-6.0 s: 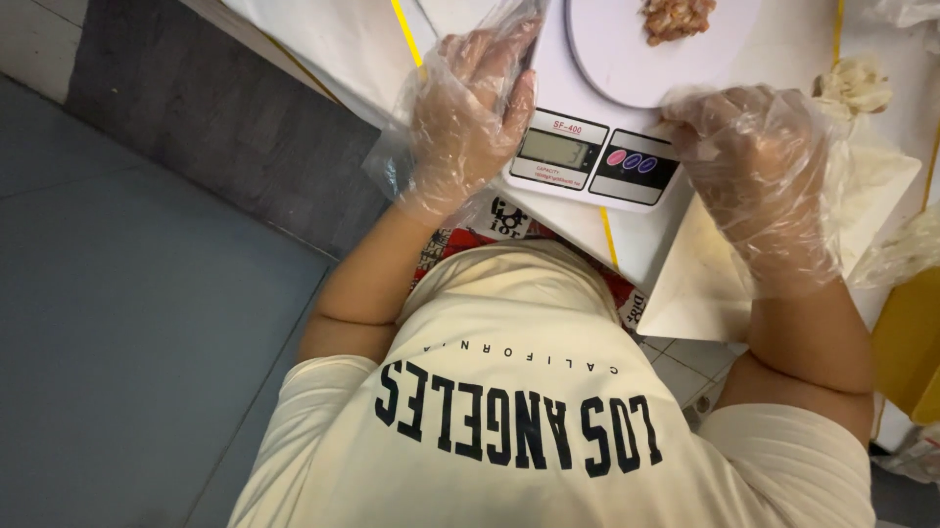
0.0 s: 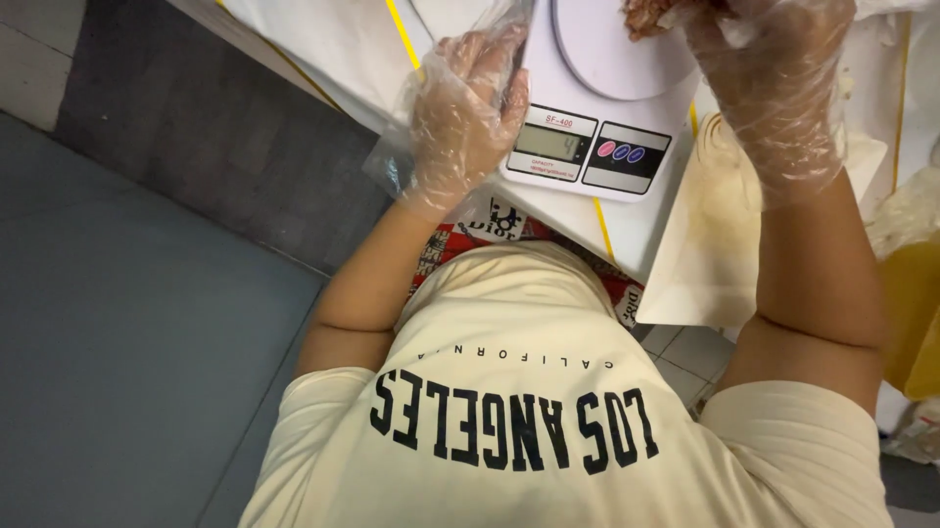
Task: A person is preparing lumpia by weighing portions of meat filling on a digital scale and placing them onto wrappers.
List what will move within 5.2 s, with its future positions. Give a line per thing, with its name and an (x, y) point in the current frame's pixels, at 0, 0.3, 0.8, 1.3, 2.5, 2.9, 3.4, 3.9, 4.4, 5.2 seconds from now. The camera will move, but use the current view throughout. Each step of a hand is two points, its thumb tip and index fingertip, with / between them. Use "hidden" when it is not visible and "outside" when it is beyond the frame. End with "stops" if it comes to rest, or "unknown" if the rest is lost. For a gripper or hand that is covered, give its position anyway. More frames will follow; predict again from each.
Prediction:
portion of meat filling: (646, 16) (650, 14) (656, 9) (656, 9) (656, 9) (656, 9) outside (772, 11) (852, 266) (768, 212)
left hand: (524, 70)/(513, 23) (524, 66)/(515, 19) (525, 72)/(515, 25) (524, 71)/(514, 24) (526, 70)/(515, 23) (526, 69)/(516, 23) (526, 59)/(519, 12) (528, 59)/(521, 20) (596, 211)/(637, 193) (734, 254)/(765, 258)

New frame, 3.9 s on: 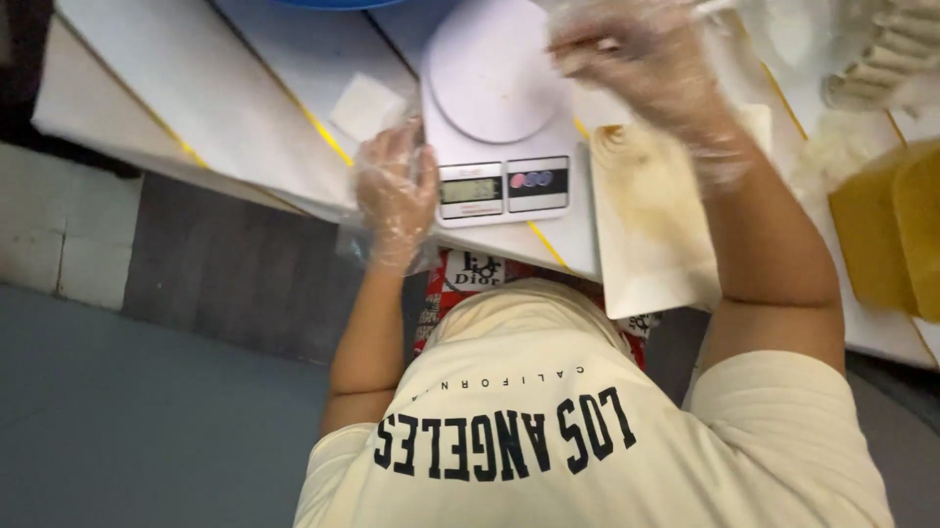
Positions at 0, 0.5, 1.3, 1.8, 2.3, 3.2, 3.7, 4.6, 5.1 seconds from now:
portion of meat filling: (576, 59) (784, 218) (693, 197) (661, 211) (661, 211) (696, 198) (718, 189) (660, 195) (657, 197)
thin pale lumpia wrapper: (661, 195) (661, 195) (661, 195) (659, 141) (658, 144) (676, 161) (680, 168) (735, 167) (735, 167)
left hand: (424, 144)/(413, 121) (504, 235)/(517, 210) (649, 237)/(667, 232) (626, 112)/(588, 109) (605, 114)/(602, 88) (627, 209)/(634, 220) (643, 222)/(651, 230) (661, 197)/(654, 207) (658, 205)/(650, 210)
right hand: (553, 65)/(557, 40) (783, 220)/(800, 211) (727, 210)/(725, 206) (705, 89)/(724, 74) (735, 107)/(730, 95) (676, 212)/(677, 212) (722, 199)/(725, 181) (685, 192)/(676, 197) (678, 193)/(677, 191)

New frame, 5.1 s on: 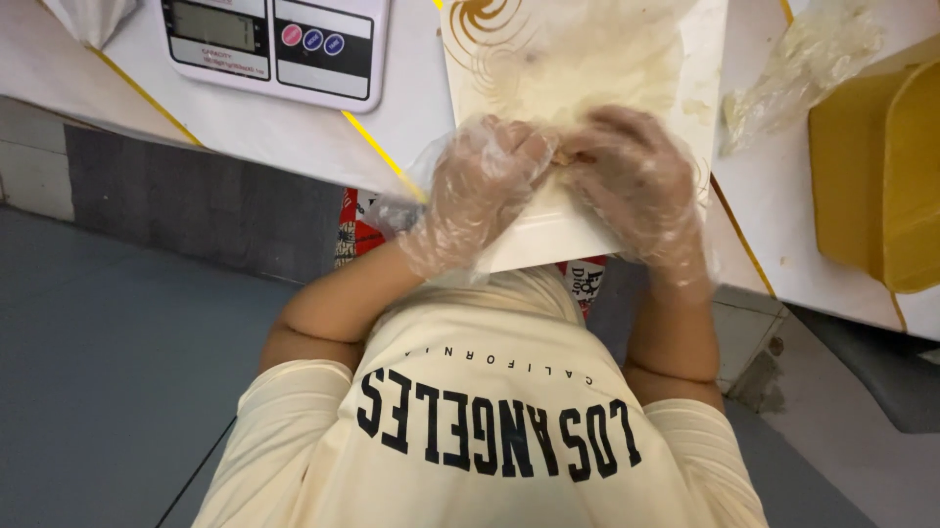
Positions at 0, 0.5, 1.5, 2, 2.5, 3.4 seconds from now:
left hand: (544, 159)/(531, 164) (558, 159)/(543, 149) (558, 155)/(540, 163) (560, 154)/(557, 143) (514, 154)/(531, 119) (527, 136)/(530, 137)
right hand: (584, 152)/(577, 147) (583, 163)/(585, 129) (586, 141)/(581, 149) (725, 8)/(717, 13) (680, 156)/(678, 107) (566, 162)/(568, 126)

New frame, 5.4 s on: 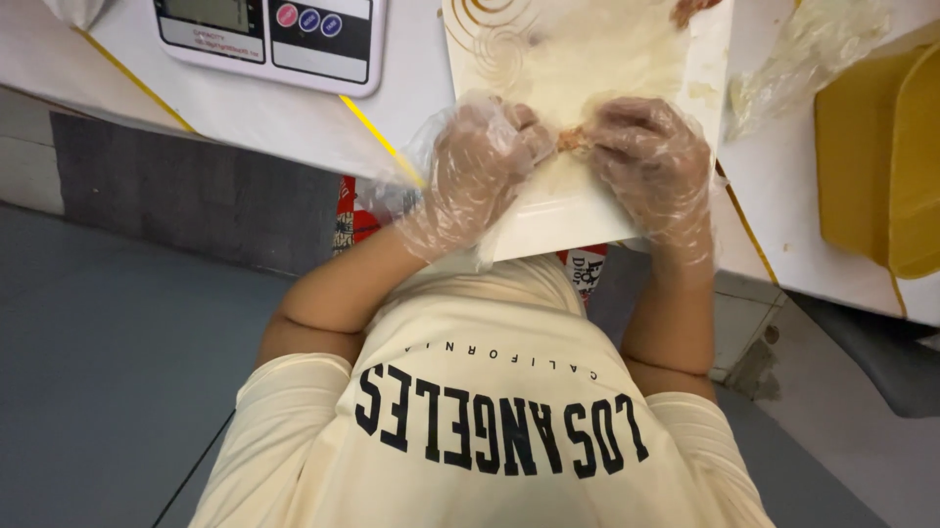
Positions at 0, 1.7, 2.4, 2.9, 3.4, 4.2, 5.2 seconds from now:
portion of meat filling: (570, 139) (589, 138) (574, 138) (590, 137) (587, 145) (591, 147) hidden
left hand: (546, 152)/(531, 150) (561, 126)/(580, 123) (536, 138)/(541, 124) (515, 111)/(542, 117) (565, 136)/(565, 123) (472, 148)/(465, 115) (466, 105)/(524, 61)
right hand: (580, 149)/(591, 126) (594, 141)/(603, 126) (582, 140)/(589, 117) (611, 133)/(612, 106) (584, 150)/(599, 122) (526, 149)/(524, 133) (587, 165)/(560, 135)

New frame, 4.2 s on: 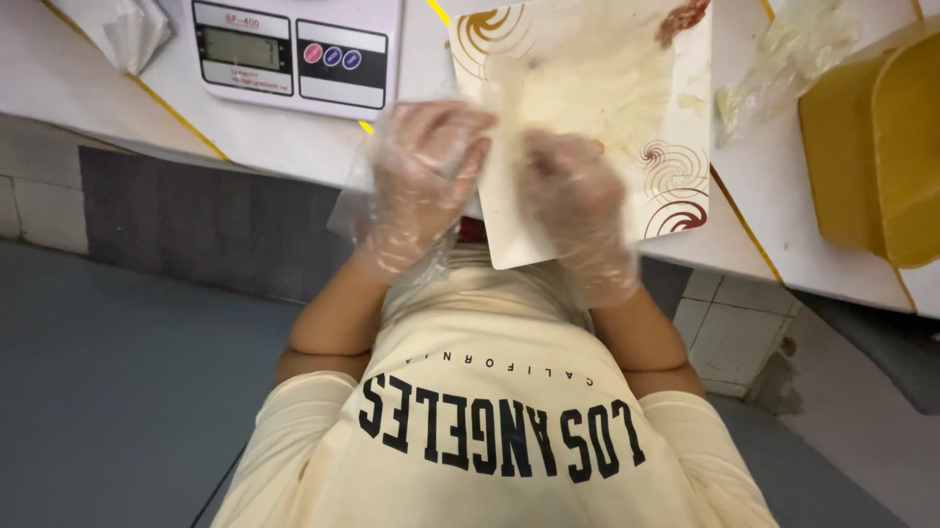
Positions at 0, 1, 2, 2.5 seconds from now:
portion of meat filling: (590, 147) hidden hidden (561, 139)
thin pale lumpia wrapper: (580, 95) (588, 83) (594, 83) (599, 76)
left hand: (481, 148)/(474, 119) (472, 116)/(524, 74) (543, 154)/(532, 141) (452, 41)/(493, 2)
right hand: (530, 153)/(527, 137) (589, 166)/(561, 138) (566, 159)/(562, 150) (589, 152)/(573, 145)

